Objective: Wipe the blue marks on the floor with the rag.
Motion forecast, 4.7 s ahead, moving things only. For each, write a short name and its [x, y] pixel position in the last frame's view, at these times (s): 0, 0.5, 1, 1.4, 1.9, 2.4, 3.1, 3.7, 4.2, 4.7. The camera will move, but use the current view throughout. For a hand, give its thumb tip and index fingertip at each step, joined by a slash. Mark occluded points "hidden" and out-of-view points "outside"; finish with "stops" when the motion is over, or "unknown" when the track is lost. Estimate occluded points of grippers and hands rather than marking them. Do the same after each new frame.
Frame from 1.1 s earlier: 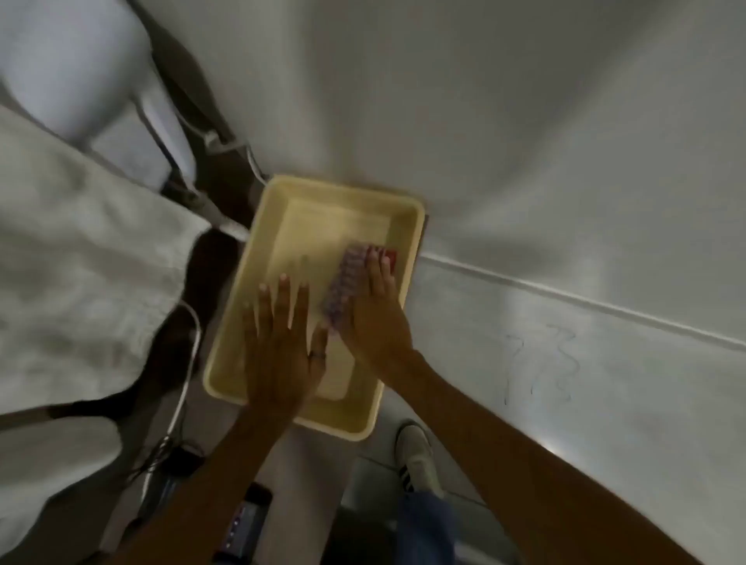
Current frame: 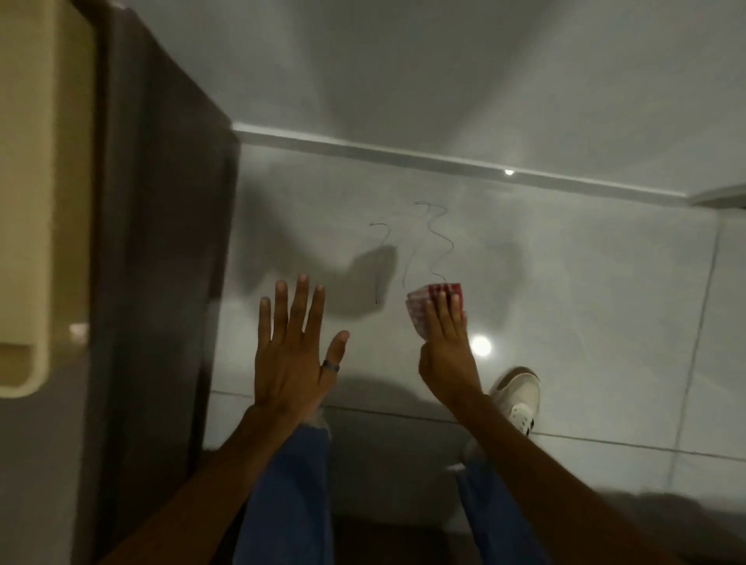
red and white checkered rag: [434, 309] [446, 291] [439, 264] [437, 265] [447, 230] [437, 206] [405, 253] [409, 279] [380, 286] [383, 297]
left hand: [346, 334]/[315, 283] [354, 269]/[342, 244] [348, 263]/[339, 239] stops
right hand: [433, 345]/[432, 297] [429, 309]/[445, 284] [431, 286]/[437, 258] [423, 282]/[435, 255] [433, 242]/[444, 216] [416, 216]/[430, 190] [397, 271]/[402, 244] [396, 296]/[403, 271] [371, 308]/[370, 282] [371, 320]/[370, 294]

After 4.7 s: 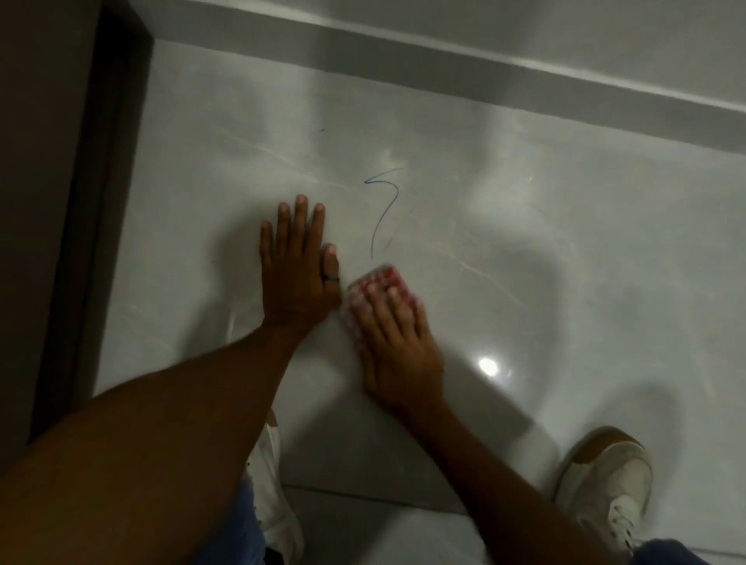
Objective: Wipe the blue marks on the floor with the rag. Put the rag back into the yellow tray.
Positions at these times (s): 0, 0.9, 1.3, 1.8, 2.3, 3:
red and white checkered rag: [382, 303] [379, 245] [435, 128] [419, 310] [465, 237] hidden
right hand: [361, 341]/[361, 297] [369, 284]/[361, 243] [402, 148]/[426, 105] [414, 348]/[402, 309] [446, 269]/[464, 211] unknown

